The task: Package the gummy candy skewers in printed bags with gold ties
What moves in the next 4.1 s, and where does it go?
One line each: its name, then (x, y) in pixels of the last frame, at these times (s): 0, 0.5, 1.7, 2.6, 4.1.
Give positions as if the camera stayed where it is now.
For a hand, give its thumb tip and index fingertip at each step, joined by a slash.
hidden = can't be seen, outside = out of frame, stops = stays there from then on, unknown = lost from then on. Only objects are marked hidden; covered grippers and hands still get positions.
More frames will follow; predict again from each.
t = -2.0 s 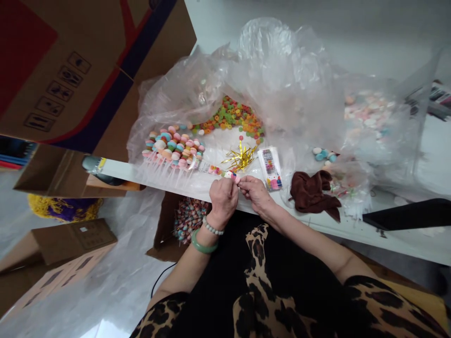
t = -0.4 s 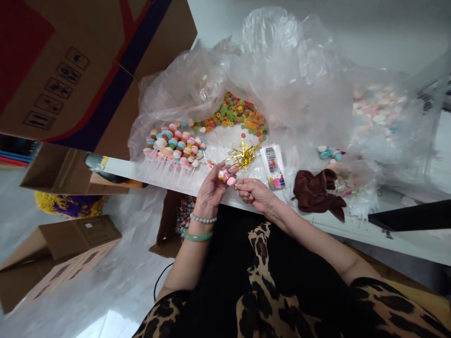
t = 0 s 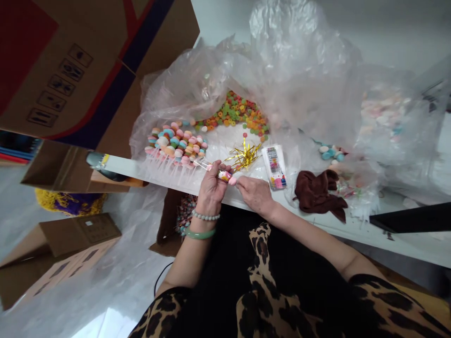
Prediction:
pastel gummy candy skewer: (221, 173) (224, 170) (229, 167) (228, 168) (225, 173)
clear printed candy bag: (215, 170) (219, 167) (226, 163) (225, 165) (221, 169)
left hand: (219, 160)/(219, 163) (221, 159)/(228, 162) (237, 175)/(234, 177) (231, 179)/(229, 184) (227, 163)/(233, 165)
right hand: (236, 186)/(237, 190) (235, 183)/(238, 184) (240, 179)/(238, 181) (242, 179)/(239, 178) (238, 177)/(239, 186)

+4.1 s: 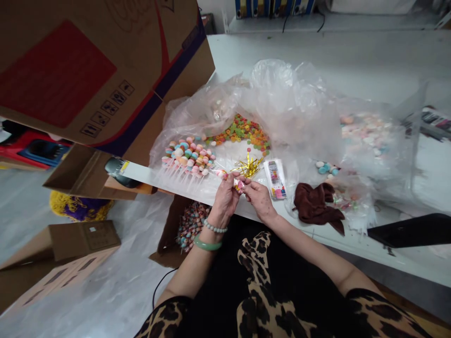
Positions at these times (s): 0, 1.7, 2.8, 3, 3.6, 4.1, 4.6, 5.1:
pastel gummy candy skewer: (230, 180) (223, 180) (240, 173) (247, 182) (237, 179) (236, 180) (231, 177) (239, 181)
clear printed candy bag: (227, 177) (221, 179) (238, 171) (245, 180) (235, 176) (234, 177) (228, 174) (237, 178)
left hand: (232, 171)/(237, 174) (235, 183)/(237, 187) (252, 194)/(250, 198) (256, 200)/(257, 204) (253, 187)/(248, 193) (249, 184)/(251, 191) (252, 182)/(252, 186) (255, 197)/(258, 191)

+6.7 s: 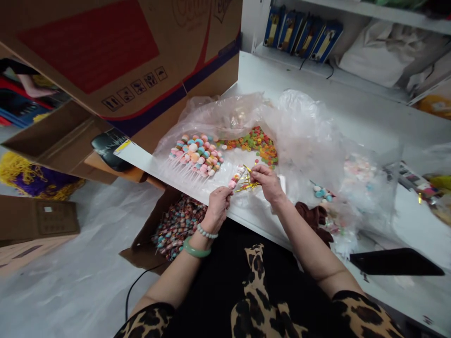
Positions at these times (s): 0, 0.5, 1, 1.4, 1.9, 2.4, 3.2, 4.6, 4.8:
pastel gummy candy skewer: (235, 179) (237, 179) (242, 178) (242, 178) (242, 244) (255, 195) hidden hidden hidden
clear printed candy bag: (237, 177) (238, 176) (244, 175) (244, 176) (243, 249) (259, 195) hidden hidden hidden
gold twist tie: hidden (243, 186) (237, 186) (235, 189) (231, 226) (238, 195) hidden hidden hidden
clear printed candy bag: hidden hidden hidden hidden hidden hidden (280, 194) (212, 202) (184, 202)
left hand: (233, 186)/(230, 194) (236, 188)/(234, 195) (242, 188)/(237, 195) (241, 187)/(234, 197) (234, 224)/(226, 222) (240, 191)/(245, 202) (202, 228)/(200, 227) (216, 195)/(216, 198) (192, 198)/(190, 199)
right hand: (253, 171)/(253, 173) (259, 174)/(258, 173) (242, 188)/(241, 190) (239, 192)/(241, 191) (232, 228)/(234, 230) (242, 195)/(245, 203) (304, 210)/(298, 208) (227, 197)/(223, 197) (210, 184)/(209, 187)

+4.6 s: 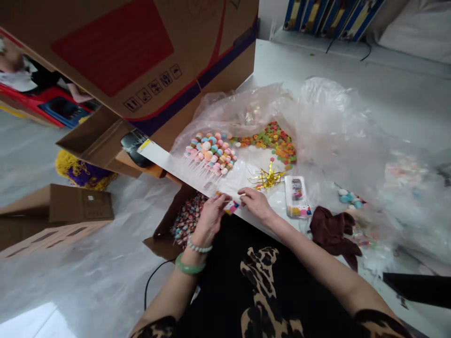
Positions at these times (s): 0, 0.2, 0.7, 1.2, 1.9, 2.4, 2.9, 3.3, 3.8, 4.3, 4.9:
clear printed candy bag: (224, 202) (197, 200) (190, 193) (188, 197) (223, 192) (227, 181) (233, 189) (229, 201) (244, 216) (246, 217) (249, 219)
pastel gummy candy skewer: hidden hidden (203, 148) (203, 152) (232, 141) (233, 141) (249, 170) (254, 208) (261, 220) (260, 225) (283, 210)
left hand: (229, 195)/(228, 198) (204, 197)/(203, 197) (201, 192)/(203, 193) (200, 198)/(203, 198) (230, 190)/(229, 184) (235, 174)/(238, 179) (242, 182)/(241, 181) (237, 197)/(241, 194) (257, 213)/(255, 205) (258, 214)/(257, 214) (253, 200)/(258, 199)
right hand: (240, 197)/(236, 196) (223, 183)/(221, 186) (199, 153)/(199, 157) (197, 168)/(206, 168) (243, 151)/(239, 151) (241, 148)/(239, 149) (251, 190)/(251, 189) (275, 226)/(269, 225) (277, 238)/(270, 236) (272, 237)/(271, 243) (284, 231)/(285, 232)

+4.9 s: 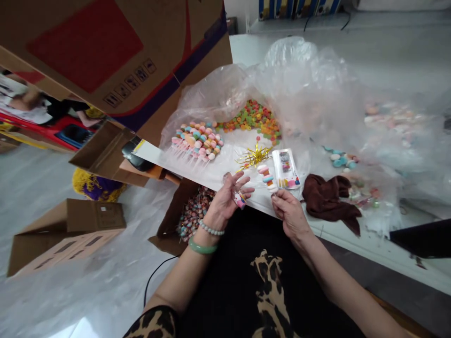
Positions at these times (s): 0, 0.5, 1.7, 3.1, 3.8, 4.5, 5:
clear printed candy bag: (236, 192) (256, 191) (230, 176) (232, 176) (239, 175) stops
pastel gummy candy skewer: (267, 177) (272, 174) (269, 188) (256, 190) (253, 189) stops
left hand: (235, 171)/(244, 173) (251, 175)/(259, 180) (238, 173)/(239, 179) (238, 174)/(241, 181) (253, 182)/(254, 187) (245, 180)/(244, 181) (250, 182)/(250, 178)
right hand: (269, 196)/(273, 200) (266, 193)/(269, 198) (275, 203)/(275, 214) (273, 206)/(269, 206) (259, 204)/(257, 210) (270, 204)/(262, 200) (258, 204)/(256, 209)

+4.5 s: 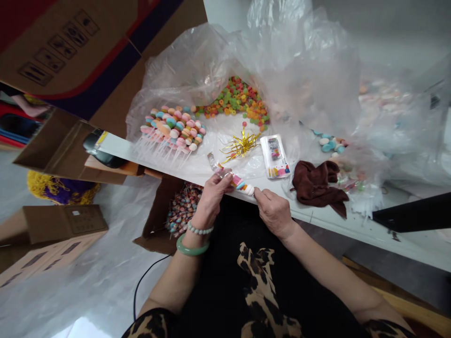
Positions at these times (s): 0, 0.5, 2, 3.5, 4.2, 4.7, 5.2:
clear printed candy bag: (224, 172) (226, 171) (220, 172) (227, 172) (229, 167) (232, 165) (238, 169)
pastel gummy candy skewer: (241, 185) (239, 183) (239, 185) (240, 180) (236, 174) (238, 173) (242, 173)
left hand: (232, 174)/(232, 174) (237, 176)/(238, 170) (229, 171)/(226, 167) (243, 176)/(243, 174) (244, 176)/(250, 179) (238, 167)/(239, 166) (250, 178)/(250, 180)
right hand: (260, 197)/(252, 192) (248, 199)/(246, 203) (251, 196)/(249, 201) (252, 192)/(251, 196) stops

